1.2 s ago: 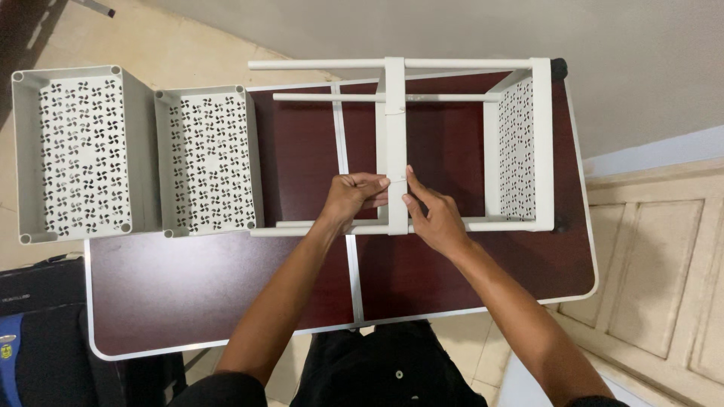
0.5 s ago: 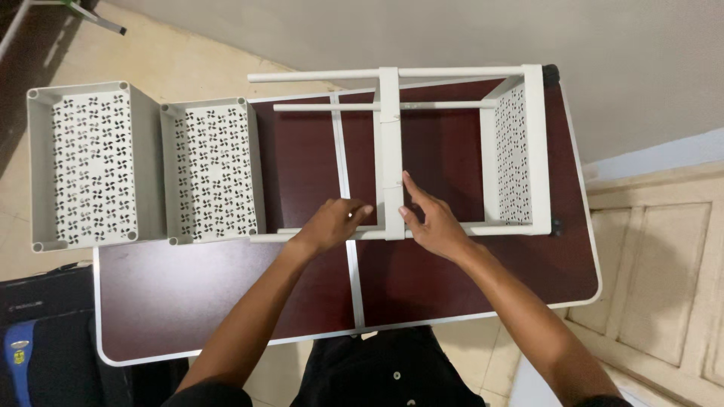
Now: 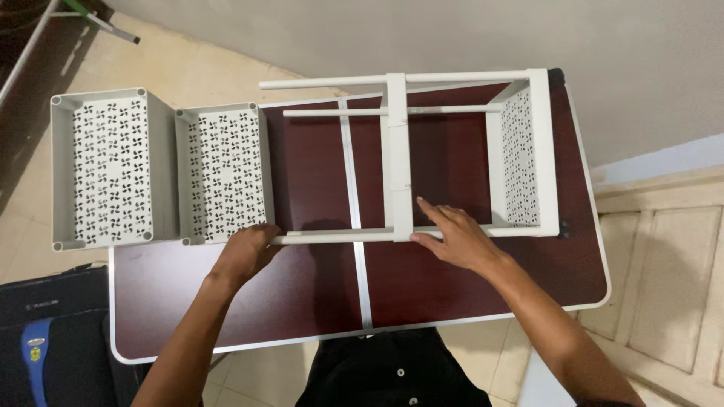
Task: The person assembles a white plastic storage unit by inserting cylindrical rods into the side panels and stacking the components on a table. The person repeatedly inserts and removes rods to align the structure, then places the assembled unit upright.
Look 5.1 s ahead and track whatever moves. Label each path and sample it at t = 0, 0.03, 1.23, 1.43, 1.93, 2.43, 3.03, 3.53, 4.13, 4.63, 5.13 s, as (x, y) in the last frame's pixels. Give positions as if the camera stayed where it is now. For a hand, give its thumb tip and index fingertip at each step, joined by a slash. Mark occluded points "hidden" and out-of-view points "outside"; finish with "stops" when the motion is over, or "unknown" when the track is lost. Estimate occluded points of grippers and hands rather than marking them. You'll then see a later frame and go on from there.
white wheeled rack frame: (424, 156) (425, 157) (453, 165) (444, 169) (444, 169) (444, 169) (444, 169) (444, 169) (446, 170) (441, 178) (444, 171)
white perforated shelf tray: (224, 174) (224, 174) (227, 176) (230, 177) (209, 175) (214, 192) (249, 197) (251, 165) (250, 173) (243, 173) (239, 176)
left hand: (283, 245)/(281, 238) (276, 246)/(276, 240) (244, 245)/(244, 241) (242, 243)/(244, 242) (228, 228)/(229, 220) (221, 200)/(211, 206) (241, 184)/(247, 192) (236, 140)/(249, 143) (232, 148)/(244, 179) (227, 145)/(243, 175) (223, 145)/(236, 180)
right hand: (414, 238)/(421, 199) (414, 239)/(422, 199) (416, 259)/(419, 230) (405, 259)/(411, 223) (375, 245)/(376, 213) (377, 257)/(377, 219) (411, 259)/(420, 223) (422, 255)/(445, 245) (420, 242)/(436, 225) (423, 247)/(435, 235) (449, 201)/(462, 196)

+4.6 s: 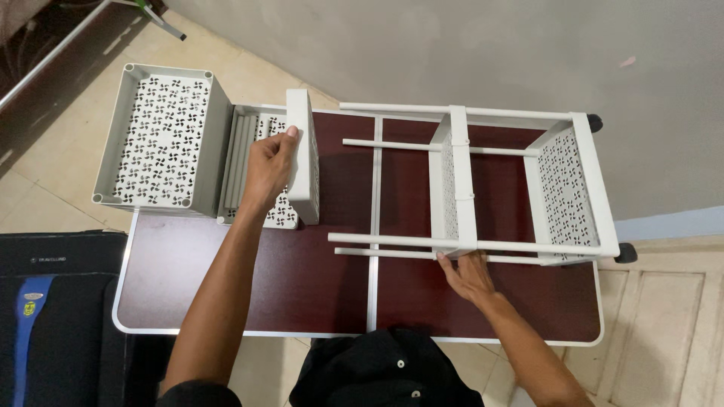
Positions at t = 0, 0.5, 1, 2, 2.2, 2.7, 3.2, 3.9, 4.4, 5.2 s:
white wheeled rack frame: (477, 183) (490, 171) (487, 163) (478, 173) (478, 176) (477, 171) (476, 159) (471, 155) (445, 154) (453, 164)
white perforated shelf tray: (302, 156) (299, 158) (300, 157) (312, 154) (314, 157) (319, 155) (318, 150) (318, 150) (320, 157) (322, 158)
left hand: (293, 129)/(299, 159) (291, 128)/(294, 162) (292, 130)/(297, 161) (306, 126)/(310, 157) (307, 129)/(319, 147) (339, 134)/(308, 86) (338, 137)/(309, 88) (337, 138)/(309, 86) (335, 121)/(309, 110) (320, 138)/(333, 133)
right hand: (439, 256)/(448, 248) (475, 210)/(484, 209) (474, 177)/(482, 197) (466, 169)/(492, 152) (441, 168)/(463, 134) (439, 118)/(437, 106) (441, 115)/(431, 105) (434, 115)/(427, 105) (366, 212)/(358, 183) (372, 210)/(358, 193)

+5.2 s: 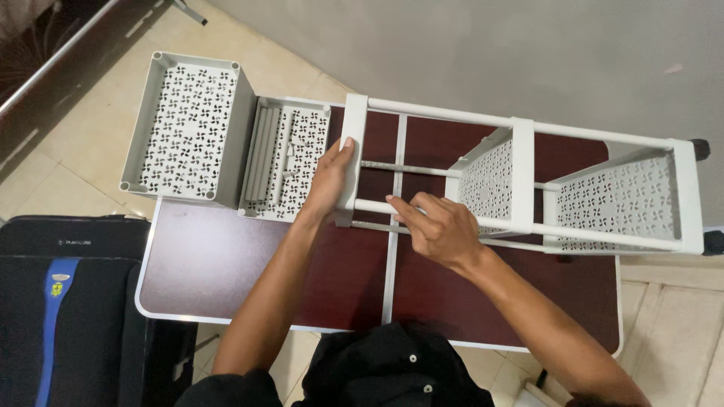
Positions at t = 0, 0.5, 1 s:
right hand: (401, 216)/(390, 199) (397, 213)/(391, 202) (384, 218)/(378, 204)

